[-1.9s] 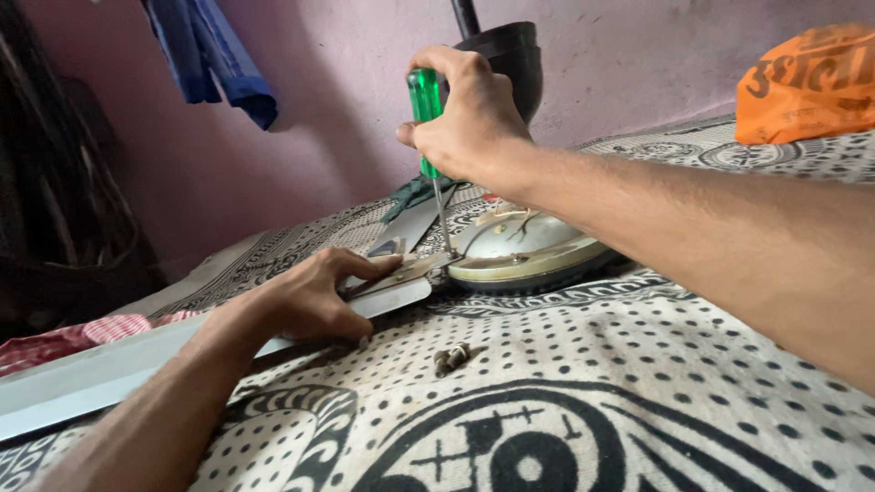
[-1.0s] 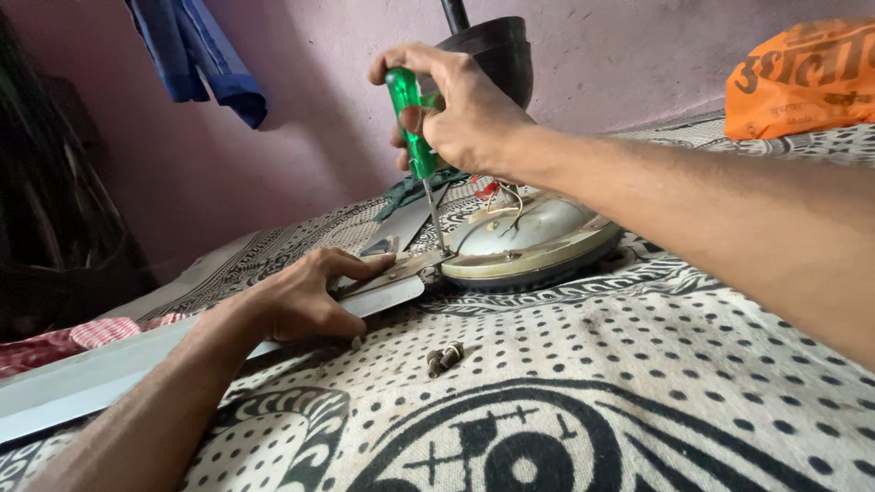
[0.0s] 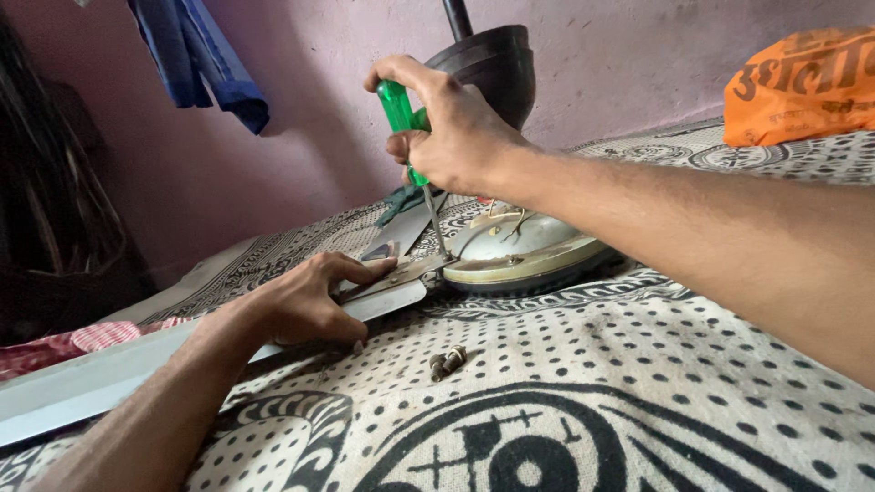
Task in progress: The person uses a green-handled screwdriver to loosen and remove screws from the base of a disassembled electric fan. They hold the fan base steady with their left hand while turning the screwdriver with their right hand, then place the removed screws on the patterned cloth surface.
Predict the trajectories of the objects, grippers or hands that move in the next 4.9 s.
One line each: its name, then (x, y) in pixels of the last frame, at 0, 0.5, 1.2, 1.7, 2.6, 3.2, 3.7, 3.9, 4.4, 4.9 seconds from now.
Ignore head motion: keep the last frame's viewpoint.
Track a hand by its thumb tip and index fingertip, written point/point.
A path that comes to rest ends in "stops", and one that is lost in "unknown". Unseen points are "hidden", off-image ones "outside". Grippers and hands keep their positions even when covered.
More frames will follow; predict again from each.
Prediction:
green-handled screwdriver: (414, 159) (431, 152) (428, 141) (431, 152) (432, 153) (431, 154) (418, 154) (412, 160) (417, 160) (424, 159)
right hand: (401, 145)/(374, 89) (398, 142)/(418, 82) (399, 120)/(402, 56) (403, 133)/(401, 74) (439, 131)/(400, 72) (425, 133)/(393, 75) (419, 138)/(380, 75) (408, 145)/(378, 86) (393, 137)/(387, 75) (399, 139)/(403, 74)

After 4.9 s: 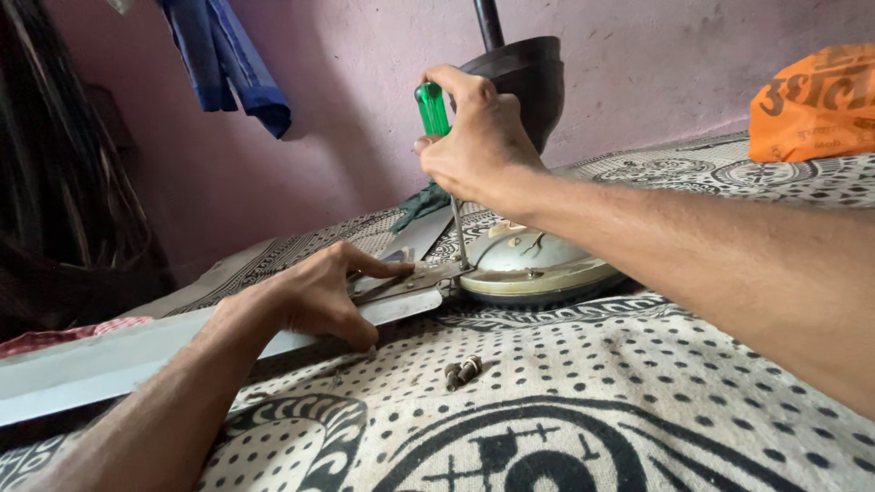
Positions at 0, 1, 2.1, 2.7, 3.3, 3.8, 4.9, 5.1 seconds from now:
green-handled screwdriver: (444, 161) (528, 45) (594, 176) (600, 183) (597, 187) (592, 186) (488, 236) (485, 228)
long grey fan blade: hidden hidden hidden (309, 331) (325, 305) (331, 346) stops
small metal screw: (372, 353) (372, 353) hidden hidden hidden (336, 325) hidden hidden
left hand: (366, 340)/(407, 273) (357, 342)/(399, 266) (351, 327)/(372, 247) (351, 304)/(338, 258) (338, 289)/(332, 265) (339, 320)/(337, 315) (365, 303)/(376, 292) (370, 306)/(378, 296)
right hand: (420, 141)/(427, 76) (508, 2)/outside (530, 191)/(546, 196) (527, 197)/(544, 201) (533, 214)/(554, 204) (531, 211)/(550, 203) (460, 288)/(465, 281) (457, 283)/(462, 273)

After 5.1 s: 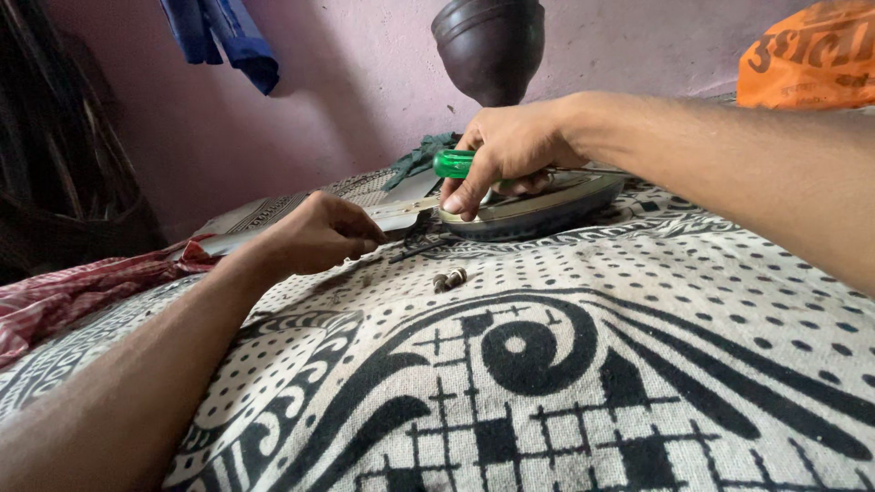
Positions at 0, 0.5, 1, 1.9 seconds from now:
green-handled screwdriver: (479, 167) (452, 172) (429, 181) (464, 155)
small metal screw: hidden (412, 233) (413, 231) (442, 192)
left hand: (372, 248)/(380, 240) (401, 241)/(403, 233) (405, 245)/(402, 236) (352, 246)/(352, 224)
right hand: (453, 215)/(458, 211) (432, 222)/(432, 211) (426, 232)/(418, 218) (449, 198)/(448, 181)

